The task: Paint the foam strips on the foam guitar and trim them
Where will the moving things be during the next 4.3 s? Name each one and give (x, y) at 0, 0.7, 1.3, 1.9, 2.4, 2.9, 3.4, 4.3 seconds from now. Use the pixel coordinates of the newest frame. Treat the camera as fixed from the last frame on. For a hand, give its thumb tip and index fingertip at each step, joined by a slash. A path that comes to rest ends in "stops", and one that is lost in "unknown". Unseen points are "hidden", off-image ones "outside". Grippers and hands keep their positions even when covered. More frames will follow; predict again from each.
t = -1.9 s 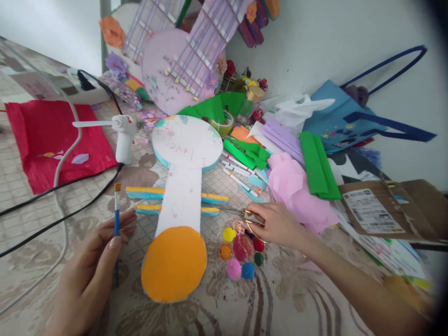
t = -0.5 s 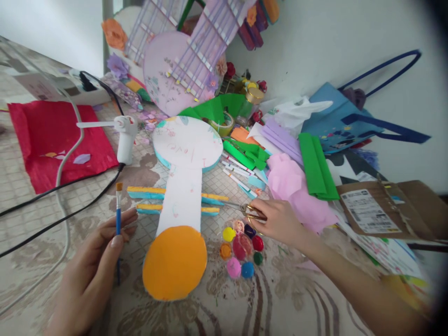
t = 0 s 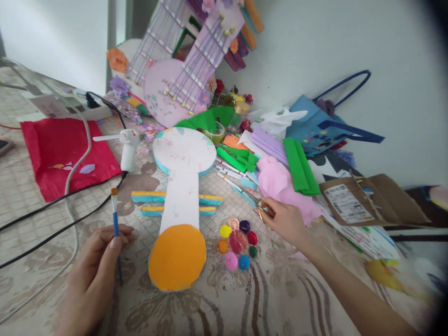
blue-handled paintbrush: (141, 226) (168, 219) (202, 267) (237, 280) (241, 276) (241, 291) (242, 283) (243, 261)
gold-handled scissors: (258, 204) (253, 187) (270, 196) (271, 204) (270, 205) (267, 207) (268, 218) (272, 208)
flower-shaped paint palette: (238, 243) (238, 243) (238, 243) (238, 243) (238, 243) (240, 243) (242, 241) (243, 228)
small peach-orange craft scrap: hidden hidden hidden hidden hidden (261, 212) (261, 223) (264, 213)
right hand: (260, 210)/(263, 209) (251, 190)/(254, 194) (264, 198)/(268, 207) (264, 207)/(269, 215) (264, 208)/(269, 216) (261, 210)/(266, 218) (261, 222)/(262, 227) (264, 210)/(262, 212)

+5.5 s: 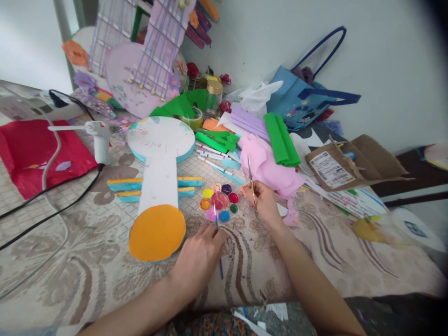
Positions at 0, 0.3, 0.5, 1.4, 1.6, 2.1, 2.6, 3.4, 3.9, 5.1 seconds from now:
blue-handled paintbrush: (218, 240) (220, 239) (220, 239) (220, 239) (221, 242) (223, 243) (218, 249) stops
gold-handled scissors: (252, 185) (252, 185) (252, 185) (252, 184) (252, 185) (252, 185) (247, 192) (224, 205) (223, 205) (222, 209)
small peach-orange craft scrap: (245, 190) (245, 191) (245, 191) (246, 190) (245, 190) (246, 191) (233, 198) (198, 188) (184, 182) (193, 193)
left hand: (219, 244)/(222, 246) (221, 244)/(225, 245) (222, 246)/(225, 247) (223, 247)/(223, 253) (225, 252)/(224, 259) (226, 254)/(228, 256) (225, 212)/(224, 203) (196, 190)/(195, 192) (180, 180)/(181, 184) (196, 200)/(197, 208)
right hand: (244, 188)/(244, 191) (244, 188)/(243, 190) (243, 188)/(243, 190) (243, 188)/(244, 191) (243, 188)/(244, 192) (243, 188)/(244, 192) (234, 200)/(237, 203) (226, 212)/(230, 211) (223, 212)/(229, 207) (220, 215)/(231, 206)

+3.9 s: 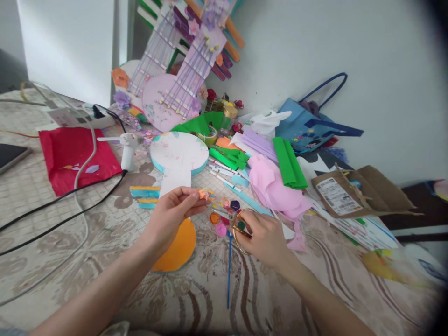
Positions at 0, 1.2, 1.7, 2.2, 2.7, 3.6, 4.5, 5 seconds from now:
gold-handled scissors: (234, 220) (233, 224) (241, 215) (234, 214) (233, 214) (229, 215) (225, 220) (225, 222)
small peach-orange craft scrap: (203, 195) (209, 206) (207, 203) (205, 199) (205, 199) (197, 197) (202, 194) (196, 189)
left hand: (201, 193)/(200, 196) (212, 213)/(212, 221) (197, 201)/(193, 209) (208, 199)/(206, 204) (208, 207)/(207, 203) (204, 199)/(198, 205) (205, 199)/(203, 199) (197, 191)/(196, 192)
right hand: (234, 227)/(240, 224) (231, 231)/(242, 223) (242, 222)/(252, 217) (235, 222)/(242, 215) (233, 221)/(242, 215) (230, 219)/(236, 212) (230, 214)/(223, 244) (232, 217)/(227, 250)

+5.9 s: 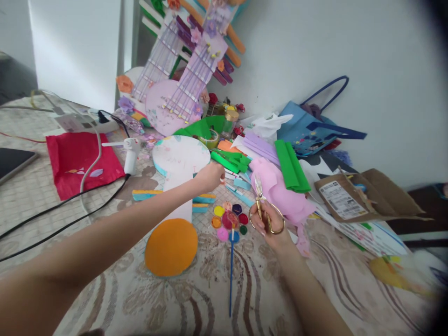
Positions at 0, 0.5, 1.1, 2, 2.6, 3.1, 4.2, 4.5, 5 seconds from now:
gold-handled scissors: (260, 201) (265, 201) (260, 201) (184, 211) (175, 211) (174, 222) (245, 226) (258, 235) (192, 238)
left hand: (218, 180)/(224, 182) (223, 184)/(225, 186) (166, 209)/(166, 211) (135, 217)/(139, 206) (133, 218)/(142, 209) (133, 219)/(144, 207) (134, 219)/(139, 208) (133, 220)/(134, 211) (135, 218)/(141, 212)
right hand: (263, 201)/(253, 214) (267, 201)/(256, 212) (257, 204)/(251, 210) (189, 216)/(193, 211) (177, 217)/(185, 215) (174, 233)/(180, 240) (237, 230)/(238, 231) (247, 242)/(252, 244) (185, 263)/(195, 256)

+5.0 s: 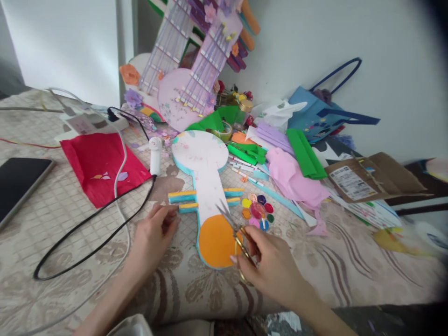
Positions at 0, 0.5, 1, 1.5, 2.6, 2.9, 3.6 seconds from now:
gold-handled scissors: (237, 231) (199, 229) (185, 245) (173, 256) (185, 241) stops
left hand: (177, 218)/(179, 211) (173, 221)/(178, 213) (162, 227)/(167, 226) (167, 250)/(168, 266) (167, 245)/(175, 248) (168, 248)/(177, 251) (171, 249)/(176, 255)
right hand: (238, 254)/(244, 247) (205, 240)/(215, 240) (186, 270)/(189, 254) (170, 288)/(173, 279) (182, 263)/(188, 258) stops

